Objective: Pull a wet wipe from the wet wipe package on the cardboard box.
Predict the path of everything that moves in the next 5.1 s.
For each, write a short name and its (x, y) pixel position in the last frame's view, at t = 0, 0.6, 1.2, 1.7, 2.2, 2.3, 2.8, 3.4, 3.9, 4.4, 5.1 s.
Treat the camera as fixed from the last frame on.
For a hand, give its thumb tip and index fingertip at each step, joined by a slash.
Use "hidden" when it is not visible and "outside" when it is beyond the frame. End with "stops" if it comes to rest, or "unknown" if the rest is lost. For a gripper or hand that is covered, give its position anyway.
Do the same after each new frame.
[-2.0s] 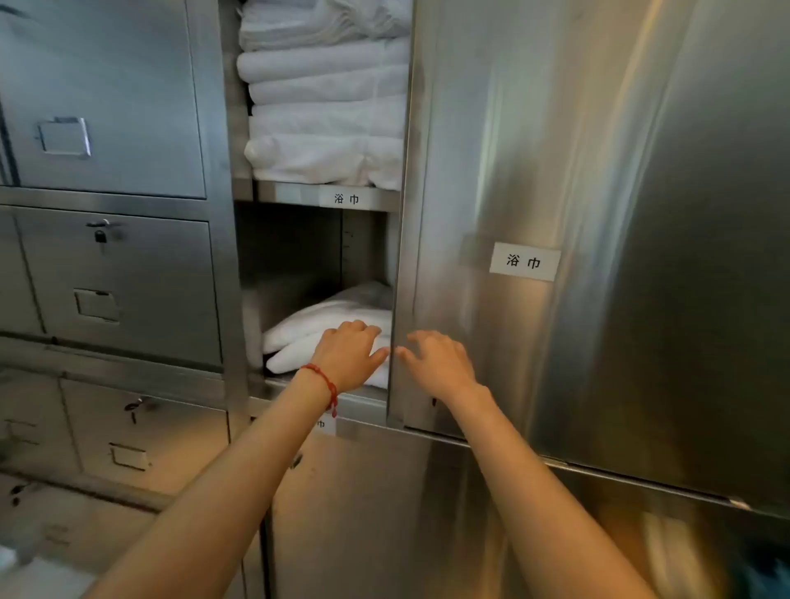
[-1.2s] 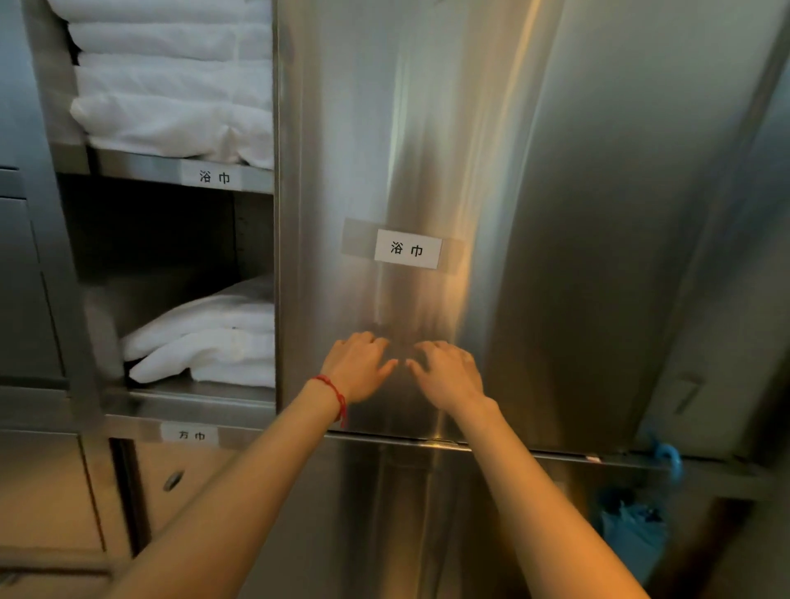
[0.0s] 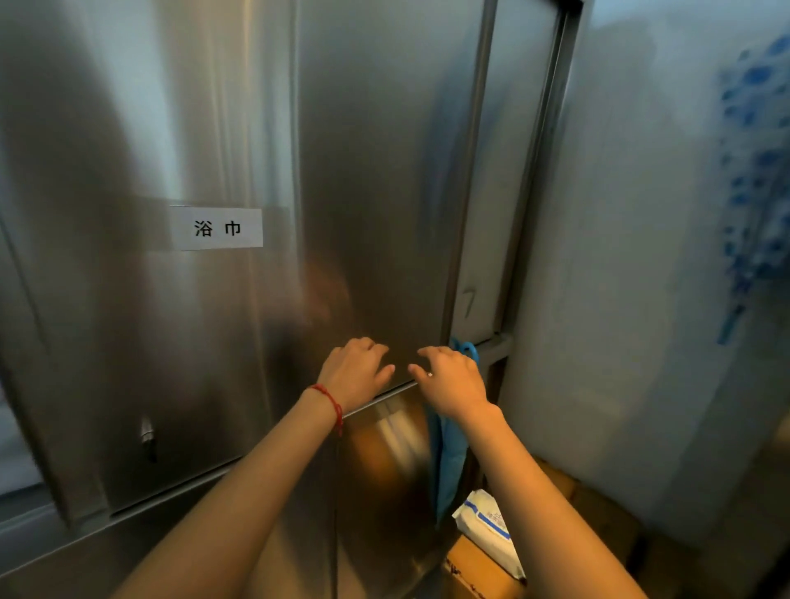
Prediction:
left hand: (394, 360)/(388, 340) (470, 365)/(463, 349) (500, 383)/(502, 368) (496, 423)/(502, 409) (485, 465)/(488, 450) (485, 470)/(489, 454) (479, 499)/(486, 479) (481, 504)/(476, 498) (485, 507)/(477, 501) (480, 524)/(476, 501) (471, 535)/(475, 505)
right hand: (410, 362)/(419, 347) (483, 371)/(490, 359) (507, 392)/(516, 384) (506, 421)/(517, 412) (501, 465)/(507, 457) (499, 471)/(506, 463) (490, 496)/(498, 490) (486, 516)/(493, 503) (485, 551)/(494, 523) (479, 565)/(490, 530) (482, 553)/(496, 522)

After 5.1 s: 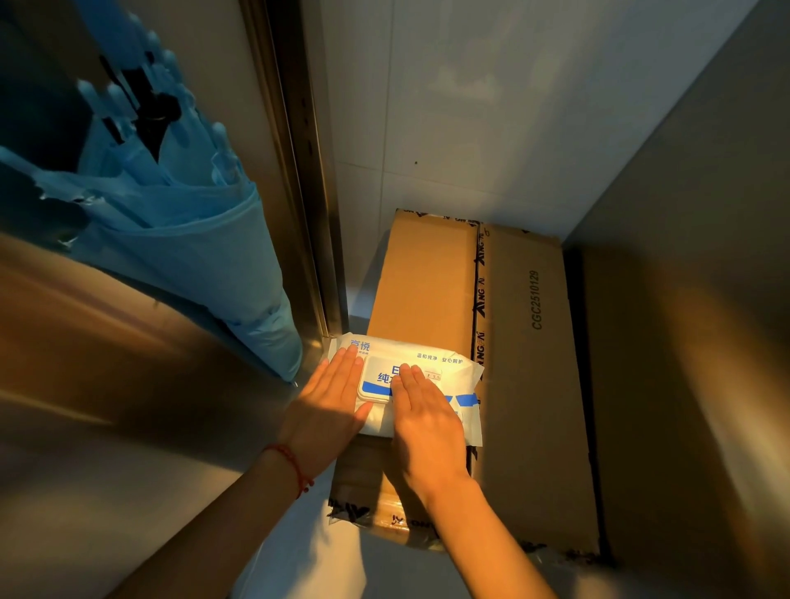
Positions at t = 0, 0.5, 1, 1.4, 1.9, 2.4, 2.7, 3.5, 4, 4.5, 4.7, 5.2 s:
left hand: (362, 418)/(350, 368) (362, 417)/(352, 368) (364, 409)/(355, 369) (363, 416)/(352, 368) (363, 423)/(352, 370) (387, 381)/(359, 369) (397, 386)/(369, 358) (395, 384)/(367, 356) stops
right hand: (395, 452)/(400, 385) (393, 454)/(397, 394) (391, 450)/(380, 393) (388, 424)/(389, 355) (385, 363)/(394, 315) (381, 369)/(397, 326) (382, 373)/(398, 332) (366, 377)/(372, 345) (386, 445)/(385, 393) (387, 439)/(391, 383) (401, 426)/(406, 378) (424, 431)/(419, 387)

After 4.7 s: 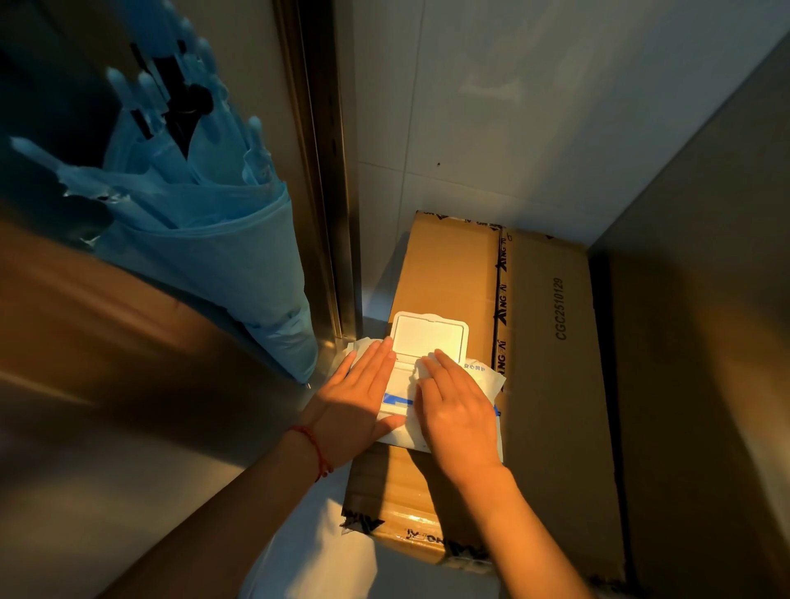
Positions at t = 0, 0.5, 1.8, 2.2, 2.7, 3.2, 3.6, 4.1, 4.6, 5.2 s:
left hand: (413, 393)/(383, 358) (415, 397)/(381, 360) (402, 402)/(390, 339) (403, 403)/(390, 341) (403, 403)/(392, 340) (402, 404)/(390, 348) (406, 404)/(386, 359) (395, 423)/(380, 362) stops
right hand: (418, 436)/(425, 387) (442, 442)/(438, 397) (474, 460)/(455, 407) (470, 460)/(459, 408) (461, 450)/(456, 400) (437, 454)/(423, 395) (418, 442)/(405, 392) (423, 480)/(419, 403) (421, 417)/(422, 358) (436, 431)/(439, 370)

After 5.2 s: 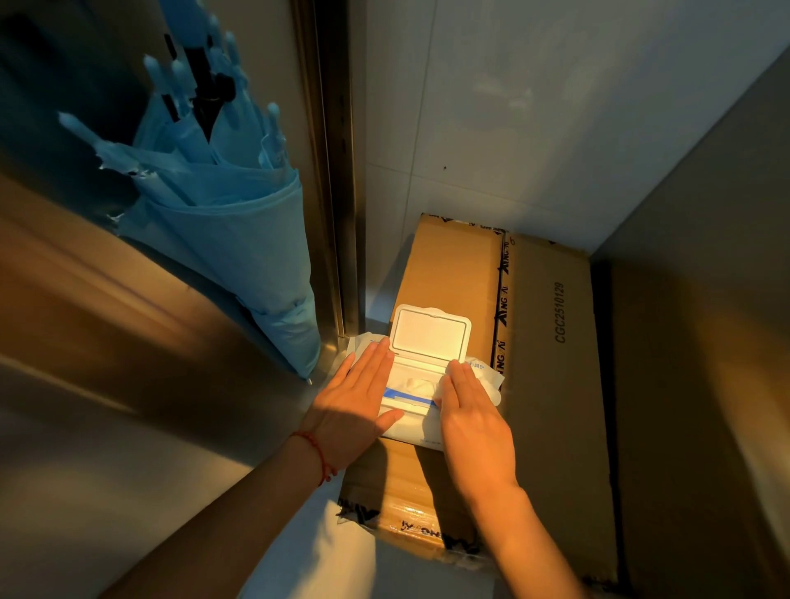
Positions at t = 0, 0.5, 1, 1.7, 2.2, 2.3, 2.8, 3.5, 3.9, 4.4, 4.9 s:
left hand: (392, 419)/(380, 360) (395, 414)/(381, 359) (392, 414)/(382, 358) (394, 417)/(381, 363) (389, 431)/(379, 373) (399, 419)/(391, 357) (404, 400)/(400, 348) (405, 400)/(396, 342) stops
right hand: (434, 425)/(438, 366) (436, 473)/(441, 412) (416, 464)/(420, 406) (417, 472)/(414, 410) (413, 468)/(408, 424) (413, 472)/(407, 428) (415, 459)/(408, 420) (417, 450)/(408, 422) (441, 445)/(431, 393) (459, 470)/(444, 402) (449, 451)/(442, 405)

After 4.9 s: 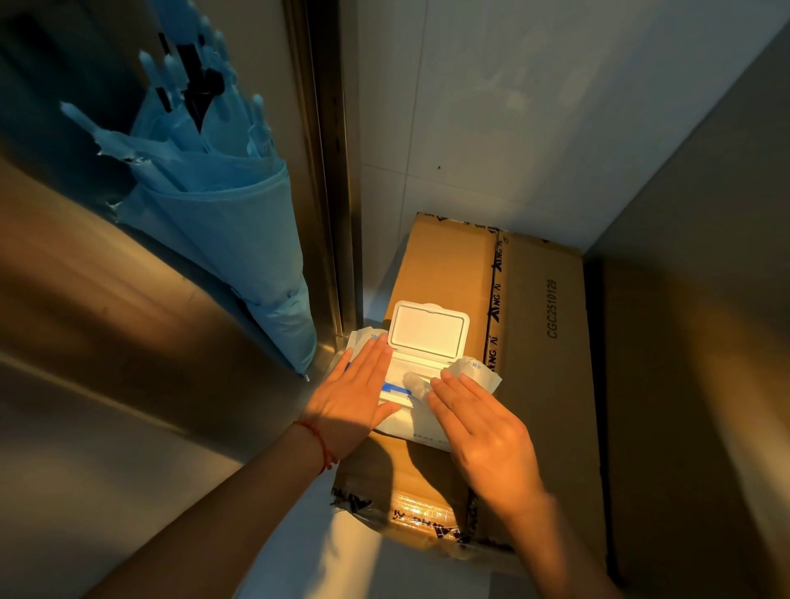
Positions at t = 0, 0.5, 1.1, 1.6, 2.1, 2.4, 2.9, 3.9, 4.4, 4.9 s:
white wet wipe: (421, 385) (426, 386) (438, 396) (445, 417) (447, 406) (445, 398) (455, 423) hidden hidden hidden
left hand: (398, 395)/(391, 336) (399, 395)/(388, 335) (405, 407)/(394, 348) (433, 426)/(419, 356) (437, 404)/(437, 333) (409, 426)/(420, 366) (403, 443)/(408, 370) unknown
right hand: (441, 441)/(433, 396) (444, 422)/(442, 391) (466, 419)/(464, 400) (479, 431)/(473, 403) (474, 438)/(467, 411) (482, 436)/(476, 401) (486, 508)/(494, 441) unknown

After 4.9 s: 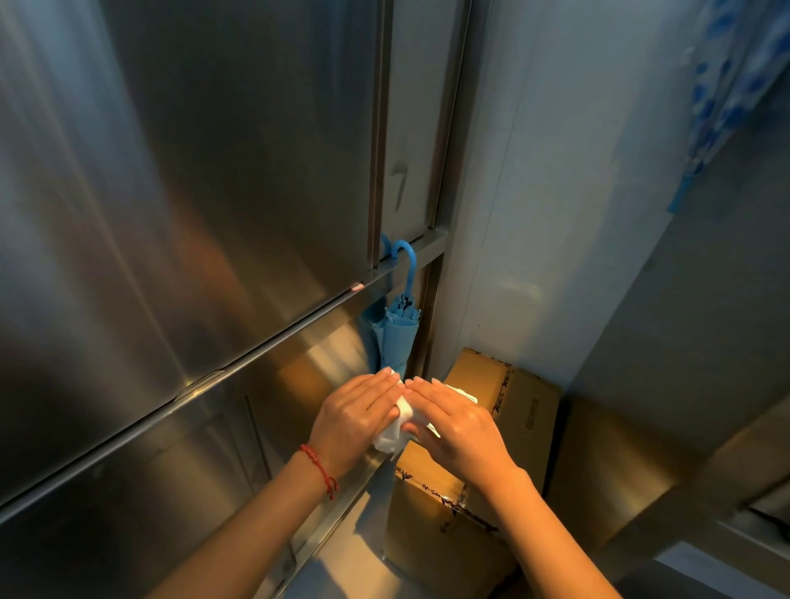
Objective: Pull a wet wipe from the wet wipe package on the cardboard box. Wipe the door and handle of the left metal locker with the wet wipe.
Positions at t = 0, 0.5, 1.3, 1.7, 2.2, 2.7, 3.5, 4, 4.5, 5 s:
white wet wipe: (396, 424) (407, 421) (320, 485) (179, 583) outside hidden hidden hidden hidden hidden
left hand: (398, 419)/(400, 388) (406, 425)/(402, 407) (306, 488)/(304, 460) outside/(164, 554) outside unknown
right hand: (404, 425)/(404, 388) (414, 427)/(409, 406) (330, 487)/(318, 469) (189, 590)/(166, 568) outside unknown

